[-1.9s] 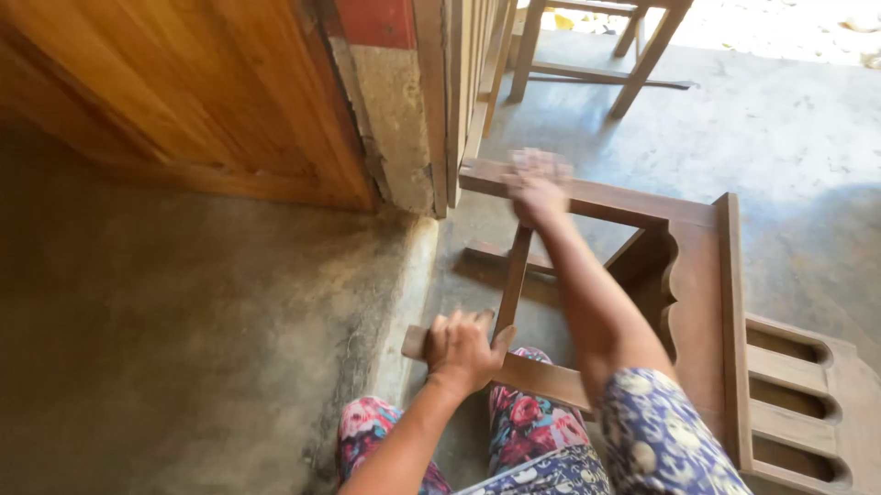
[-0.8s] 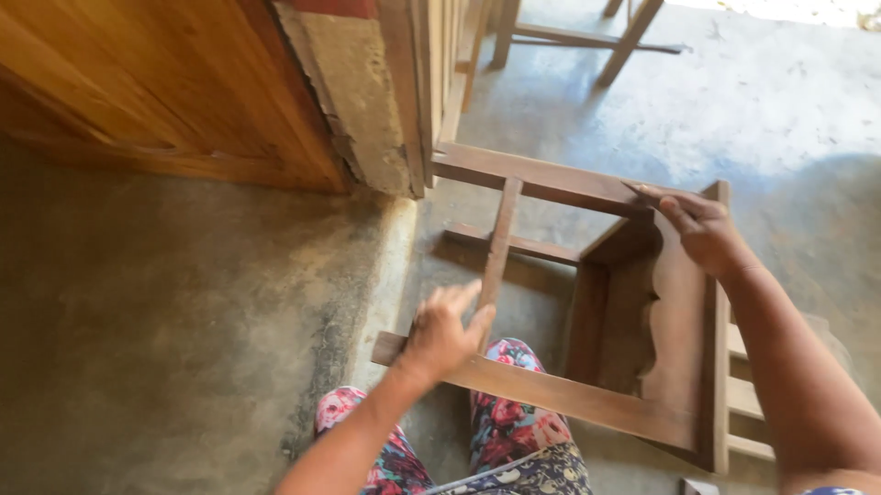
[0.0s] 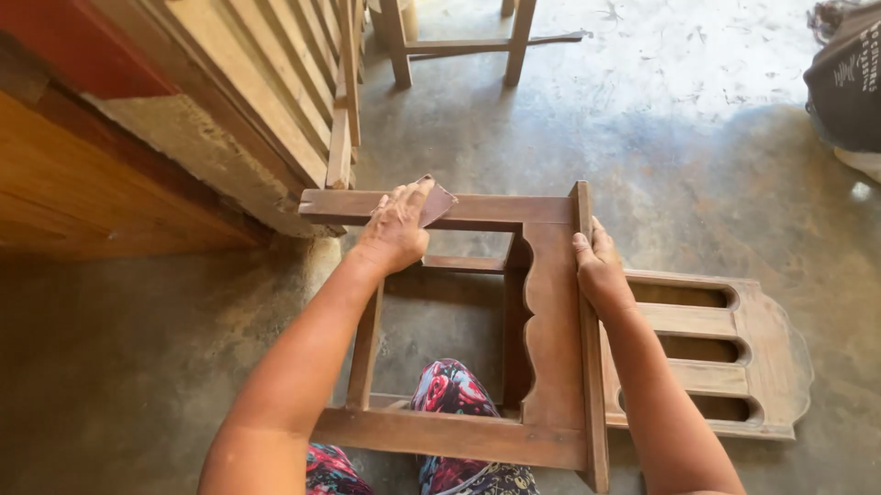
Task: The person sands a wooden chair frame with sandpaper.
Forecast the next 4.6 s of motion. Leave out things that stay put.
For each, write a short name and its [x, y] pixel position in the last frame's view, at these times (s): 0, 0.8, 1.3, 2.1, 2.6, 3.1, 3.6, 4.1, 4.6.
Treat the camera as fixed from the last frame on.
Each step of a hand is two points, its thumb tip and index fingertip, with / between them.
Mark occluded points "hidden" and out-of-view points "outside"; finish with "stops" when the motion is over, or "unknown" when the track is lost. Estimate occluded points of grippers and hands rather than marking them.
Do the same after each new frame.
reddish-brown sandpaper piece: [429, 202] [516, 226] [518, 225] [398, 213] [338, 206] [398, 219] [486, 220] [521, 217] [520, 224]
left hand: [417, 228]/[438, 193] [531, 233]/[549, 209] [562, 234]/[559, 213] [426, 200]/[414, 192] [378, 193]/[376, 172] [420, 206]/[420, 188] [512, 213]/[505, 202] [550, 224]/[548, 202] [521, 224]/[518, 223]

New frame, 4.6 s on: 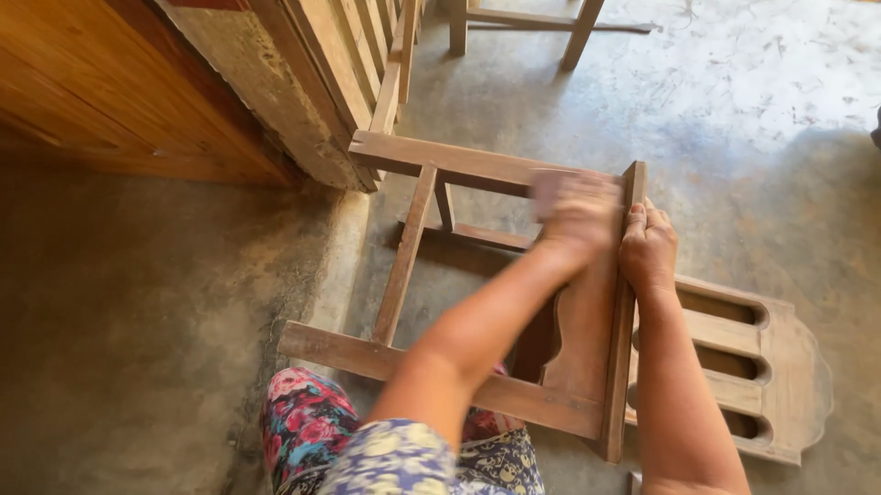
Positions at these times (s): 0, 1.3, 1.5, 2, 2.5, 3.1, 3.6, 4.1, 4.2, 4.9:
reddish-brown sandpaper piece: [564, 195] [403, 161] [498, 187] [441, 173] [438, 160] [495, 171] [527, 183] [567, 197] [551, 190] [525, 164]
left hand: [566, 195]/[562, 195] [457, 155]/[462, 149] [505, 184]/[507, 176] [455, 153]/[463, 166] [460, 157]/[467, 144] [513, 187]/[517, 175] [554, 191]/[563, 181] [606, 215]/[616, 191] [595, 216]/[603, 196] [550, 188]/[565, 163]
right hand: [634, 207]/[637, 195] [630, 205]/[637, 194] [628, 202]/[636, 191] [626, 204]/[626, 193] [633, 203]/[632, 191] [637, 206]/[637, 191] [636, 205]/[637, 191] [641, 206]/[639, 190] [637, 204]/[637, 190] [620, 195]/[631, 189]

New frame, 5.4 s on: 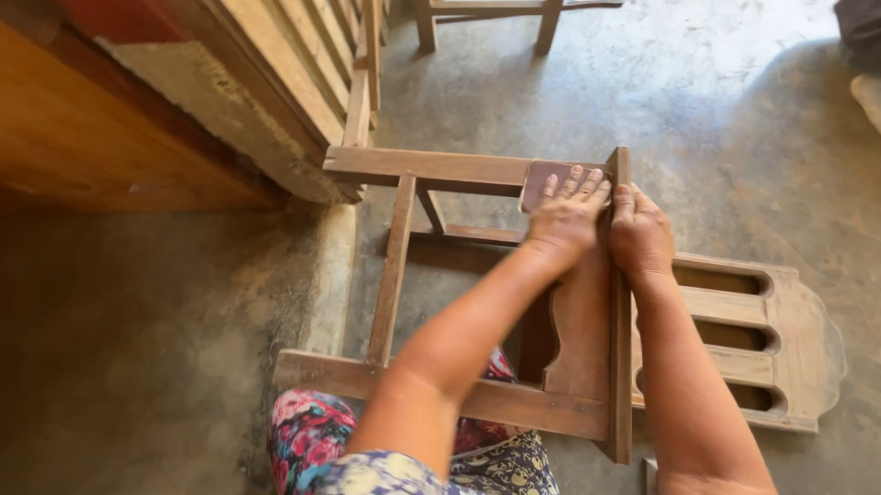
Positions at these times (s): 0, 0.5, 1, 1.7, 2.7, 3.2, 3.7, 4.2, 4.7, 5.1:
reddish-brown sandpaper piece: [555, 187] [566, 187] [414, 172] [537, 166] [490, 167] [593, 170] [629, 236] [676, 366] [636, 140] [617, 389]
left hand: [578, 206]/[595, 178] [568, 185]/[567, 173] [443, 173]/[435, 145] [584, 180]/[584, 152] [525, 166]/[510, 156] [612, 178]/[613, 148] [616, 212]/[633, 207] [544, 243]/[545, 216] [499, 245]/[493, 226] [499, 239]/[493, 224]
right hand: [625, 189]/[625, 186] [632, 191]/[630, 193] [613, 297]/[652, 251] [602, 403]/[627, 368] [614, 396]/[640, 363] [606, 391]/[630, 357] [645, 354]/[676, 308] [646, 380]/[666, 330] [602, 174]/[609, 152] [584, 413]/[597, 363]

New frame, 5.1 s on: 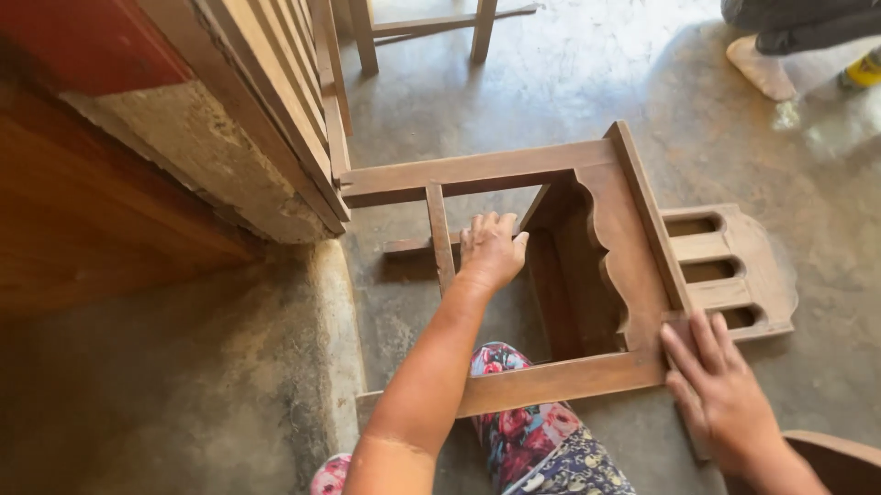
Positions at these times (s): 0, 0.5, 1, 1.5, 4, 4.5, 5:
reddish-brown sandpaper piece: [691, 344] [638, 184] [632, 184] [679, 305] [688, 349] [693, 347] [671, 318]
right hand: [668, 375]/[663, 327] [613, 211]/[608, 182] [612, 207]/[608, 183] [656, 331]/[648, 296] [665, 376]/[673, 335] [665, 378]/[676, 337] [649, 343]/[657, 307]

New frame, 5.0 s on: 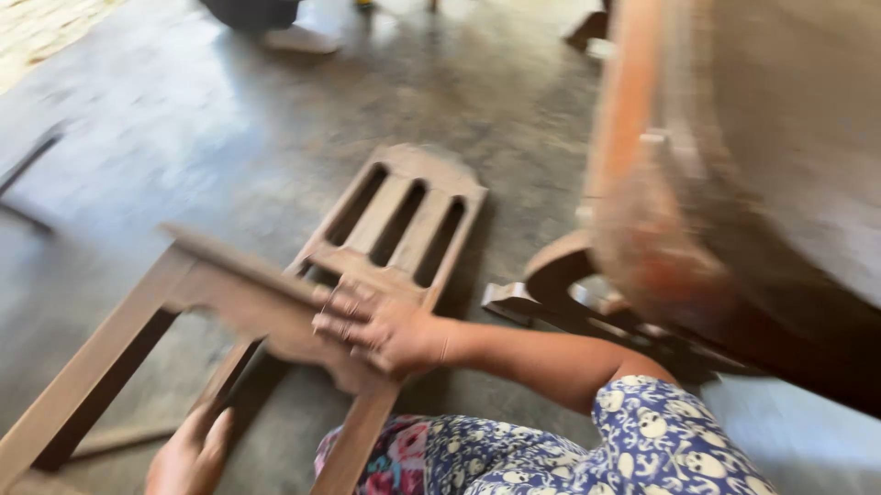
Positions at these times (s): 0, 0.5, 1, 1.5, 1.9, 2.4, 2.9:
reddish-brown sandpaper piece: [341, 311] [224, 187] [296, 263] [345, 298] [401, 350] [142, 386] [195, 268]
left hand: [223, 420]/[216, 405] [255, 371]/[249, 361] [250, 379]/[243, 367] [222, 378]/[213, 369] [310, 389]/[300, 368] [162, 386]/[161, 364] [225, 262]/[201, 236]
right hand: [353, 343]/[318, 321] [228, 212]/[199, 182] [310, 289]/[266, 275] [349, 344]/[308, 292] [415, 386]/[380, 341] [295, 268]/[288, 216] [286, 279]/[302, 260]

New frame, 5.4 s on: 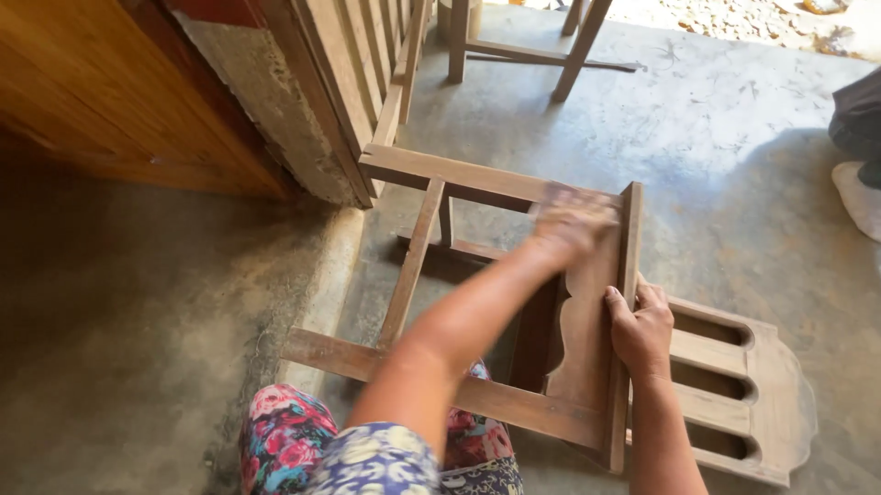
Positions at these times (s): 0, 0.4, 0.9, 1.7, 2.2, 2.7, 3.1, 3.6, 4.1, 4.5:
reddish-brown sandpaper piece: [571, 209] [496, 191] [391, 174] [564, 224] [563, 221] [551, 298] [569, 218] [550, 316] [556, 307] [567, 250]
left hand: [595, 223]/[598, 200] [518, 190]/[525, 174] [431, 166]/[435, 161] [592, 242]/[608, 220] [596, 232]/[605, 212] [582, 316]/[601, 290] [606, 237]/[614, 212] [569, 349]/[599, 318] [583, 333]/[604, 304] [596, 266]/[608, 238]
right hand: [606, 293]/[630, 270] [604, 292]/[629, 269] [606, 292]/[632, 269] [604, 289]/[631, 266] [612, 282]/[626, 265] [625, 280]/[628, 262] [631, 279]/[636, 259] stops

